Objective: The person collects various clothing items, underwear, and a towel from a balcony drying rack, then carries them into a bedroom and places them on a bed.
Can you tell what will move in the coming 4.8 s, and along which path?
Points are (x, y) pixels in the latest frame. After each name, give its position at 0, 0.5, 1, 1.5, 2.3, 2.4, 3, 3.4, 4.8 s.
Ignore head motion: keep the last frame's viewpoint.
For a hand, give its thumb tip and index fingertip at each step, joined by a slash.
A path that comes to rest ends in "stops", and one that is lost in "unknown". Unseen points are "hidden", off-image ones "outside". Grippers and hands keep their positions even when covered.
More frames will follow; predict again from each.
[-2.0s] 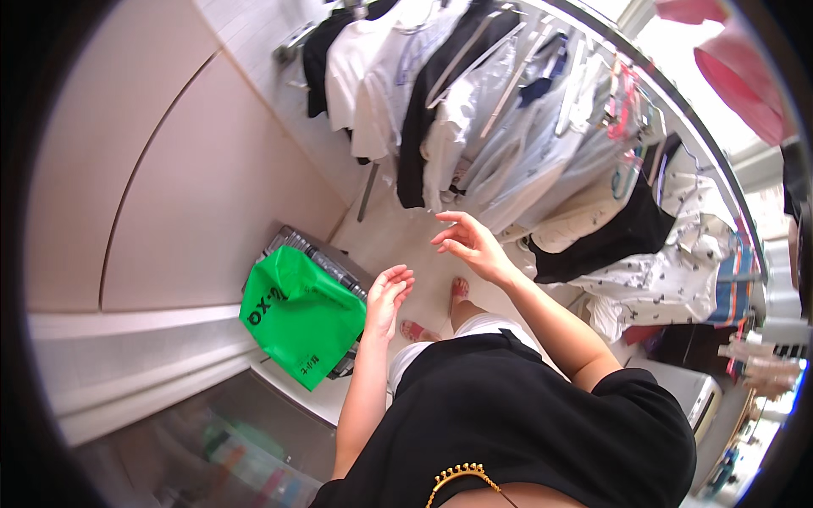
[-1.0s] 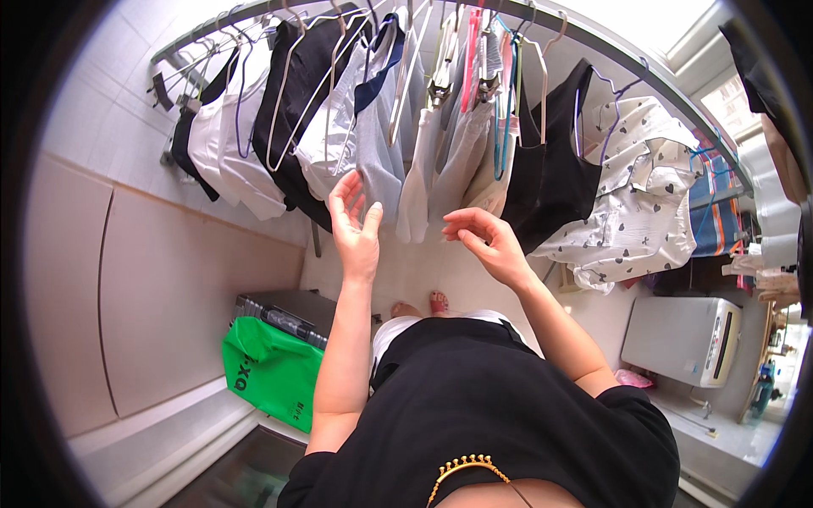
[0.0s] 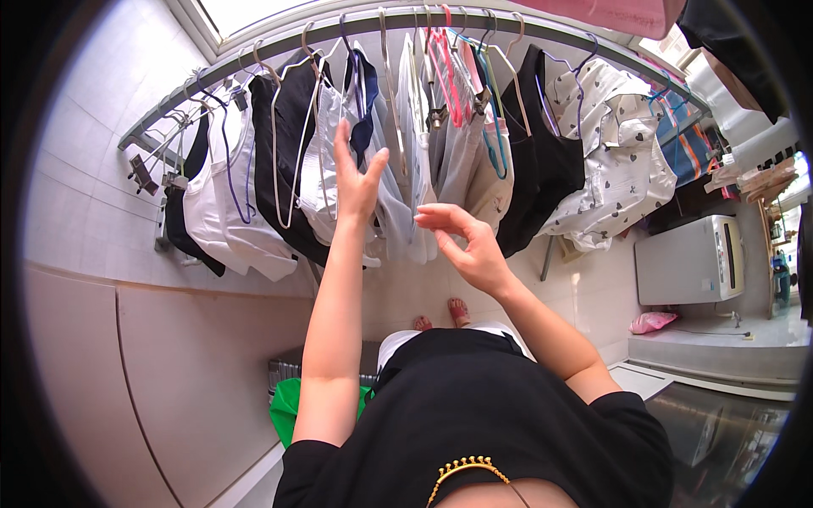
grey shirt with navy collar: (376, 159) (379, 156) (376, 191) (369, 201) (400, 254) (405, 259) (447, 279) (478, 281) (411, 305)
left hand: (383, 148)/(350, 124) (409, 188)/(384, 176) (396, 208)/(367, 205) (370, 226)/(375, 223) (401, 247)/(401, 230) (415, 251)/(413, 236) (422, 298)/(419, 243) (421, 302)/(420, 281) (406, 203)/(433, 181)
right hand: (441, 235)/(424, 212) (439, 247)/(425, 225) (440, 248)/(429, 227) (441, 253)/(430, 234) (434, 266)/(429, 238) (422, 279)/(423, 240) (468, 272)/(459, 264) (528, 281)/(521, 276) (496, 160)/(492, 137)

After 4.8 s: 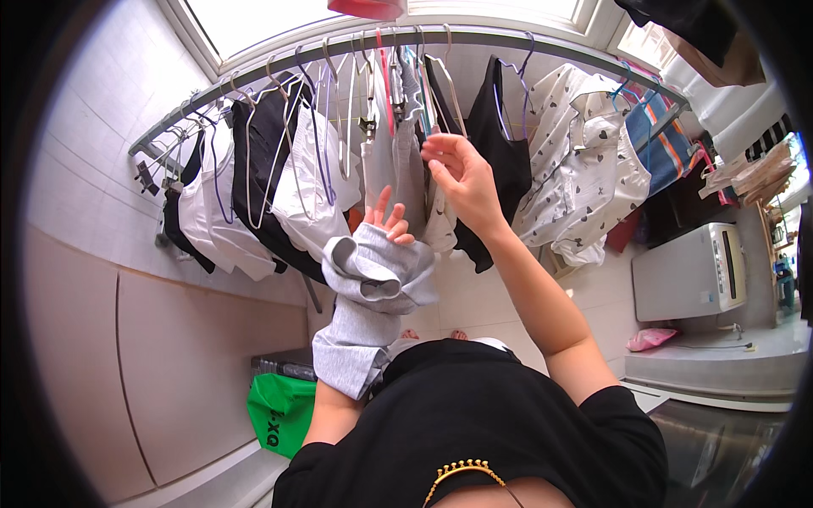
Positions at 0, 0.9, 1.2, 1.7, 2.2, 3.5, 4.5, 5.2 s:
grey shirt with navy collar: (368, 305) (364, 273) (350, 293) (348, 318) (350, 321) (376, 335) (418, 372) (508, 408)
grey shorts: (406, 171) (403, 158) (384, 179) (414, 217) (409, 223) (435, 277) (611, 355) (450, 364)
metal clip hanger: (398, 91) (406, 93) (406, 79) (390, 55) (410, 62) (375, 104) hidden hidden
left hand: (362, 209)/(387, 189) (388, 188)/(406, 180) (370, 226)/(395, 212) (394, 285)/(404, 280) (356, 325)/(366, 321) (414, 324)/(414, 307) (464, 262)/(472, 245) (413, 254)/(469, 205)
right hand: (433, 165)/(431, 143) (404, 105)/(423, 120) (404, 99)/(426, 109) (398, 122)/(419, 109) (390, 99)/(409, 104) (409, 276)/(430, 272) (593, 375)/(557, 338) (484, 363)/(495, 274)

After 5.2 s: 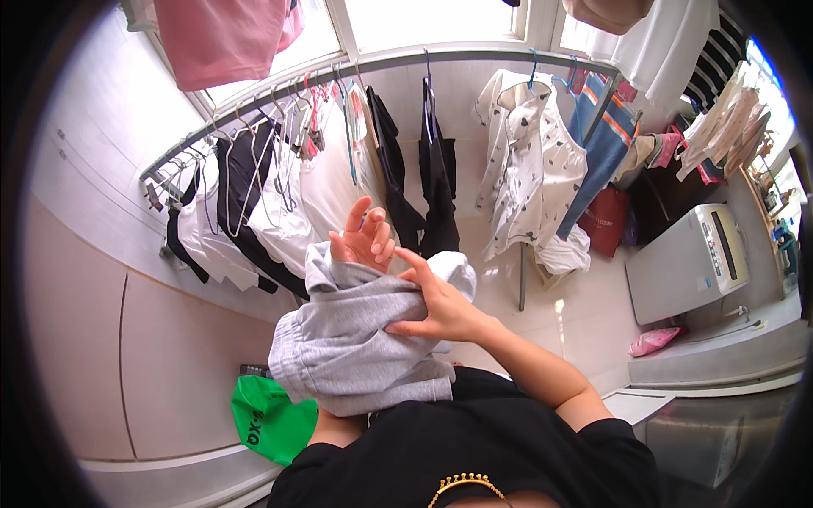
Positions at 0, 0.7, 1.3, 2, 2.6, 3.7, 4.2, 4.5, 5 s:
grey shirt with navy collar: (426, 384) (267, 334) (309, 319) (464, 192) (541, 182) (646, 177) (638, 156) (654, 127) (658, 109)
grey shorts: (356, 330) (354, 381) (399, 371) (485, 274) (557, 254) (659, 225) (655, 201) (672, 179) (675, 165)
black and white striped polo shirt: (715, 61) (715, 61) (715, 61) (715, 61) (715, 61) (715, 61) (715, 61) (727, 51) (730, 47)
left hand: (320, 235)/(366, 194) (278, 204)/(298, 177) (338, 194)/(354, 183) (546, 145)/(552, 148) (606, 151)/(609, 150) (673, 146)/(676, 142) (664, 114)/(661, 115) (666, 77)/(672, 79) (677, 66)/(681, 67)
right hand: (393, 333)/(399, 252) (447, 362)/(426, 324) unknown

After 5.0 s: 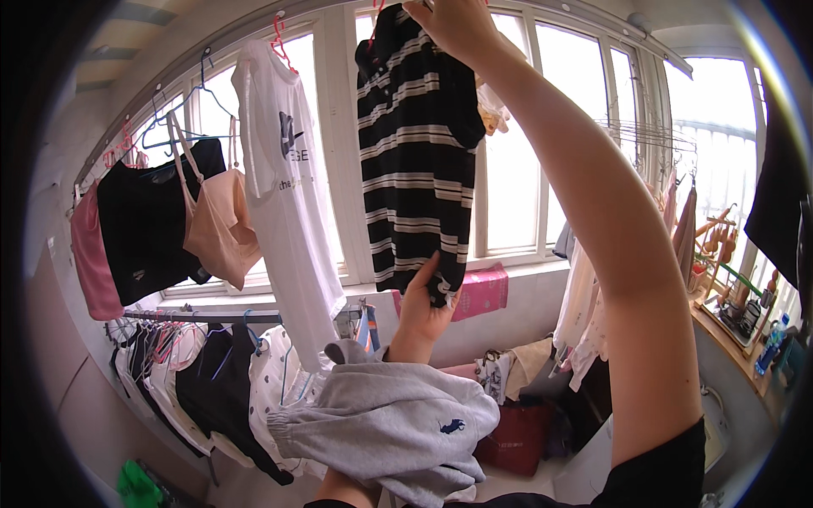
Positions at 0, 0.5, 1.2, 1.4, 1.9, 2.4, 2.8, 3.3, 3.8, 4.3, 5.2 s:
grey shirt with navy collar: (347, 354) (346, 355) (346, 362) (348, 369) (365, 425) outside hidden hidden hidden hidden hidden
grey shorts: (387, 425) (385, 425) (386, 432) (388, 437) (395, 477) (382, 496) hidden hidden hidden hidden hidden
black and white striped polo shirt: (417, 152) (405, 163) (410, 160) (422, 171) (493, 302) (506, 368) (464, 480) (424, 483) (347, 505) outside outside
left hand: (431, 256)/(440, 253) (430, 264)/(438, 261) (429, 276)/(438, 270) (433, 286)/(445, 279) (479, 402)/(497, 403) (401, 399)/(404, 393) (440, 389)/(446, 381) (394, 404)/(400, 394) (370, 435)/(379, 426) (431, 468)/(441, 460) (349, 437)/(346, 424)
right hand: (411, 0)/outside (451, 15)/(452, 22) (470, 36)/(483, 43) (467, 46)/(477, 56) (483, 181)/(478, 191) (497, 299)/(481, 300) outside/(371, 472) outside outside (445, 507)/(438, 506) (370, 389)/(376, 381)

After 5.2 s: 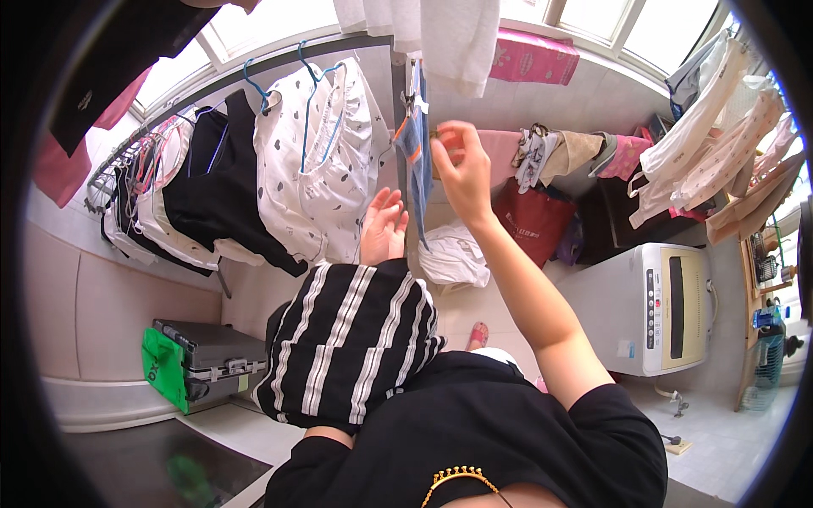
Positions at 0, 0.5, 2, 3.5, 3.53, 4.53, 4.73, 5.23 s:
black and white striped polo shirt: (349, 343) (366, 298) (405, 347) (441, 339) (442, 339) (444, 283) (438, 280) (416, 262)
blue towel with orange stripe: (417, 159) (415, 148) (414, 194) (458, 215) (459, 215) (488, 201) (491, 201) (501, 175)
left hand: (394, 208)/(385, 190) (424, 145)/(414, 133) (375, 212)/(383, 202) (432, 203)/(423, 185) (432, 202)/(423, 185) (465, 171)/(467, 157) (470, 174)/(467, 161) (442, 160)/(438, 155)
right hand: (436, 143)/(443, 134) (394, 96)/(418, 93) (397, 89)/(382, 101) (402, 70)/(388, 78) (403, 70)/(389, 78) (495, 209)/(482, 201) (511, 185)/(501, 183) (553, 165)/(548, 155)

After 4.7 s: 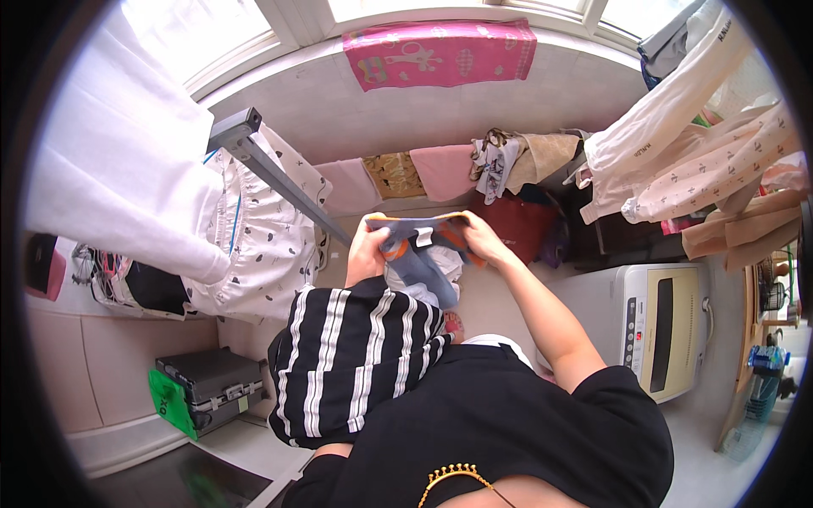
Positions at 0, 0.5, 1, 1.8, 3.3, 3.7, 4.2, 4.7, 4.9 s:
grey shirt with navy collar: hidden hidden hidden hidden (358, 376) (349, 376) (338, 355) (330, 338) (330, 329)
black and white striped polo shirt: (353, 362) (341, 333) (373, 260) (392, 274) (390, 425) (378, 425) (347, 401) (337, 370) (331, 356)
blue towel with orange stripe: (422, 251) (436, 215) (433, 145) (413, 170) (421, 163) stops
left hand: (384, 236)/(383, 217) (363, 210)/(359, 202) (376, 144)/(354, 130) (384, 175)/(360, 160) (322, 383)/(306, 374) (316, 379)/(302, 370) (308, 332)/(298, 324) (330, 313)/(317, 312) (335, 305)/(323, 305)
right hand: (449, 225)/(439, 221) (503, 192)/(497, 179) (489, 127)/(485, 109) (420, 175)/(412, 152) (342, 324)/(337, 325) (338, 330)/(333, 332) (353, 303)/(350, 303) (374, 273)/(369, 267) (386, 263)/(384, 256)

